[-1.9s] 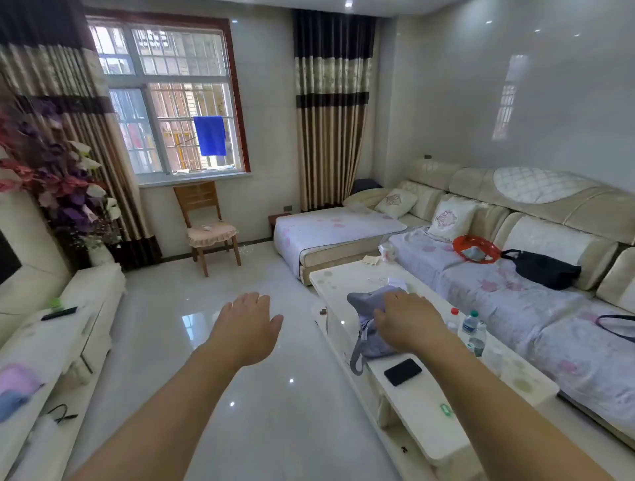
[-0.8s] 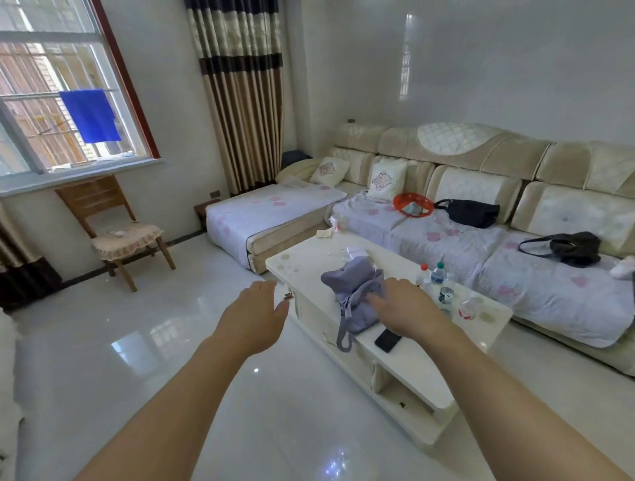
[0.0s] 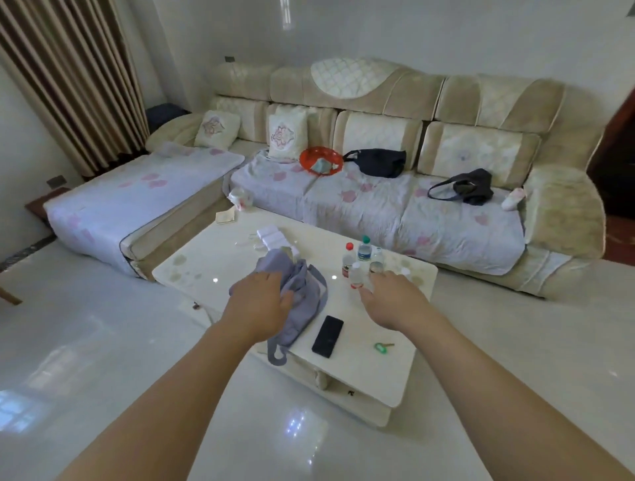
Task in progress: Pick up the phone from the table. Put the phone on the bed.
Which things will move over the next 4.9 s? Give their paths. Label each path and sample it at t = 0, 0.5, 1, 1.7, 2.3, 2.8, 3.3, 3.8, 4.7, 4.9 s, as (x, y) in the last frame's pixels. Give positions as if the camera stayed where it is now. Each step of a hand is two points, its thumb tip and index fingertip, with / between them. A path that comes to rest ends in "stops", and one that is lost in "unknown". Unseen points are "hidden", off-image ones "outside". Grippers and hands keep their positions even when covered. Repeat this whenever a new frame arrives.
black smartphone: (327, 336) (327, 336) (327, 336) (327, 336) (330, 336) (328, 335) (329, 337) (330, 326) (301, 296) (289, 289)
left hand: (288, 288)/(277, 283) (261, 282)/(250, 287) (294, 284)/(288, 287) (315, 321)/(307, 317) (322, 333)/(317, 333) (318, 335)/(320, 334) (317, 338)/(319, 335) (318, 328)/(319, 325) (289, 303)/(290, 298) (278, 298)/(280, 291)
right hand: (364, 285)/(373, 280) (320, 285)/(329, 292) (333, 282)/(339, 282) (335, 315)/(340, 317) (332, 336)/(339, 340) (332, 341)/(333, 337) (339, 340)/(337, 334) (341, 328)/(338, 323) (315, 293)/(310, 289) (304, 286)/(299, 283)

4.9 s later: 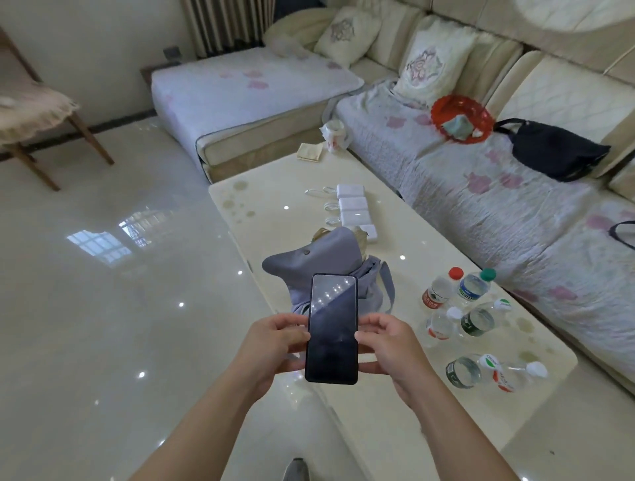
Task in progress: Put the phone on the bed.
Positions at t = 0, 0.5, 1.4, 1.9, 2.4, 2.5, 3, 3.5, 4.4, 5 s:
black smartphone: (332, 328) (263, 313) outside outside outside outside outside outside outside outside
left hand: (307, 340)/(315, 327) (229, 344)/(237, 319) outside outside outside outside outside outside outside outside
right hand: (358, 337)/(352, 327) (296, 314)/(289, 304) outside outside outside outside outside outside outside outside

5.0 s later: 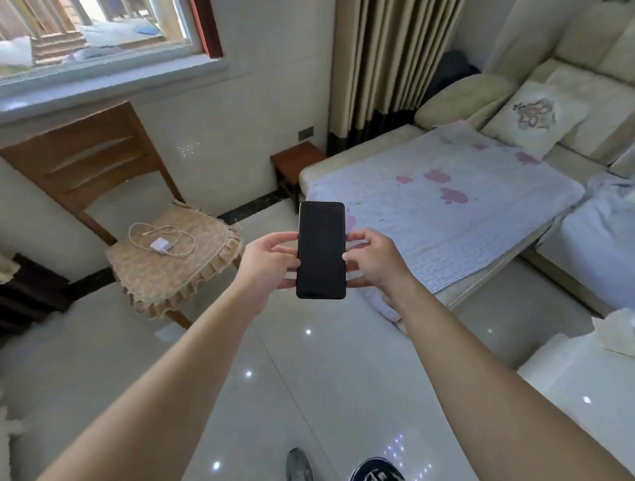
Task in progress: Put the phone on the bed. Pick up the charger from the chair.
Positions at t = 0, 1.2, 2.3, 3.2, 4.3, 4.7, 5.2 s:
black smartphone: (321, 250) (387, 146) (396, 181) (391, 190) stops
left hand: (292, 267)/(302, 239) (369, 149)/(379, 137) (383, 180)/(395, 174) (379, 186)/(391, 186) (393, 159)/(389, 157) (383, 140)/(376, 139) (318, 126)/(308, 132)
right hand: (350, 259)/(342, 242) (400, 152)/(400, 145) (402, 186)/(405, 181) (395, 195)/(395, 189) (400, 167)/(406, 169) (400, 144)/(404, 149) (346, 118)/(348, 121)

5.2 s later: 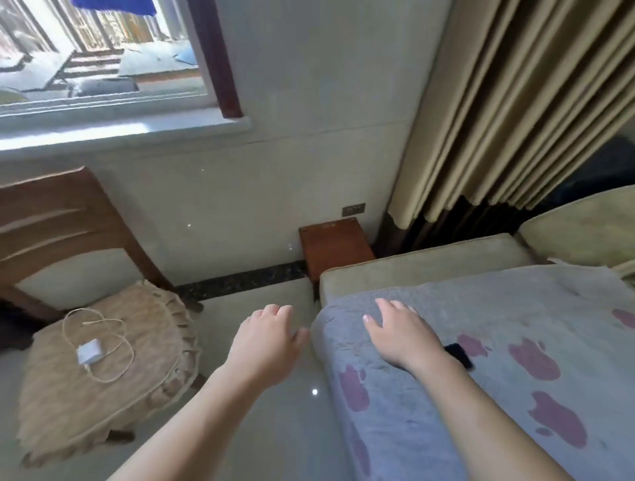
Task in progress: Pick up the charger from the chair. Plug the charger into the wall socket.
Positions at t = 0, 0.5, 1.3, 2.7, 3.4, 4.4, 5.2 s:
white charger with cable: (89, 352) (89, 352) (89, 352) (96, 350) (77, 340) (19, 266) (172, 330)
left hand: (303, 326)/(288, 318) (16, 408)/(16, 387) outside (99, 360)/(97, 345) (93, 348)/(84, 335) (41, 280)/(35, 255) (186, 353)/(198, 304)
right hand: (368, 313)/(378, 303) (136, 352)/(162, 337) (13, 346)/(42, 334) (113, 335)/(109, 325) (95, 323)/(91, 322) (56, 263)/(47, 257) (221, 338)/(219, 322)

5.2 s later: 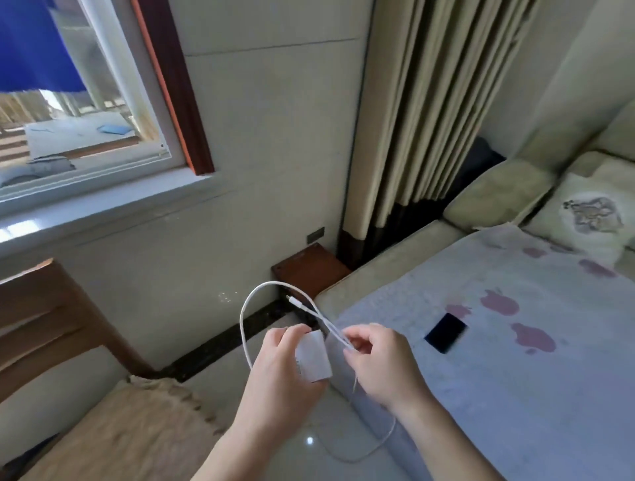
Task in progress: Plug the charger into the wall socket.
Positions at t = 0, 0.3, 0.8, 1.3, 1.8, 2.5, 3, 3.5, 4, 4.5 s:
white charger with cable: (312, 356) (396, 327) (410, 263) (417, 241) (407, 249) (395, 284) (395, 286) (396, 281) (395, 279) (401, 258)
left hand: (324, 376)/(316, 327) (403, 345)/(391, 301) (416, 278)/(411, 250) (417, 255)/(420, 235) (413, 257)/(410, 248) (390, 287)/(398, 282) (392, 286)/(400, 282) (386, 273)/(389, 277) (388, 277)/(393, 280) (394, 260)/(401, 257)
right hand: (347, 350)/(337, 338) (426, 332)/(417, 326) (434, 278)/(428, 272) (437, 255)/(433, 248) (421, 262)/(419, 255) (409, 298)/(407, 288) (409, 299)/(410, 295) (397, 282)/(400, 282) (384, 279)/(397, 286) (396, 261)/(409, 260)

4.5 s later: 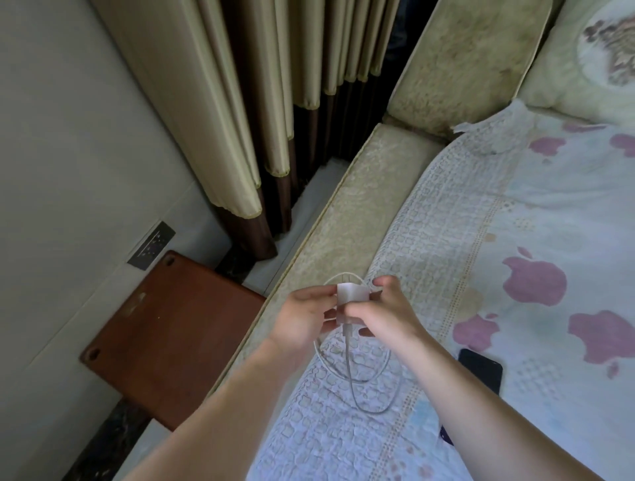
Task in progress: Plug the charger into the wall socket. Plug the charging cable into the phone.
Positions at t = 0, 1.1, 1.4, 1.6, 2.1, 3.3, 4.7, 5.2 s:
white charger with cable: (352, 301) (172, 302) (152, 278) (155, 275) (165, 271) (162, 260) stops
left hand: (336, 302)/(349, 295) (161, 309)/(170, 296) (146, 284)/(154, 273) (152, 279)/(158, 271) (163, 273)/(167, 269) (165, 260)/(170, 259) stops
right hand: (340, 311)/(367, 282) (169, 305)/(170, 297) (151, 281)/(145, 274) (157, 287)/(152, 272) (169, 280)/(163, 270) (168, 267)/(164, 256) stops

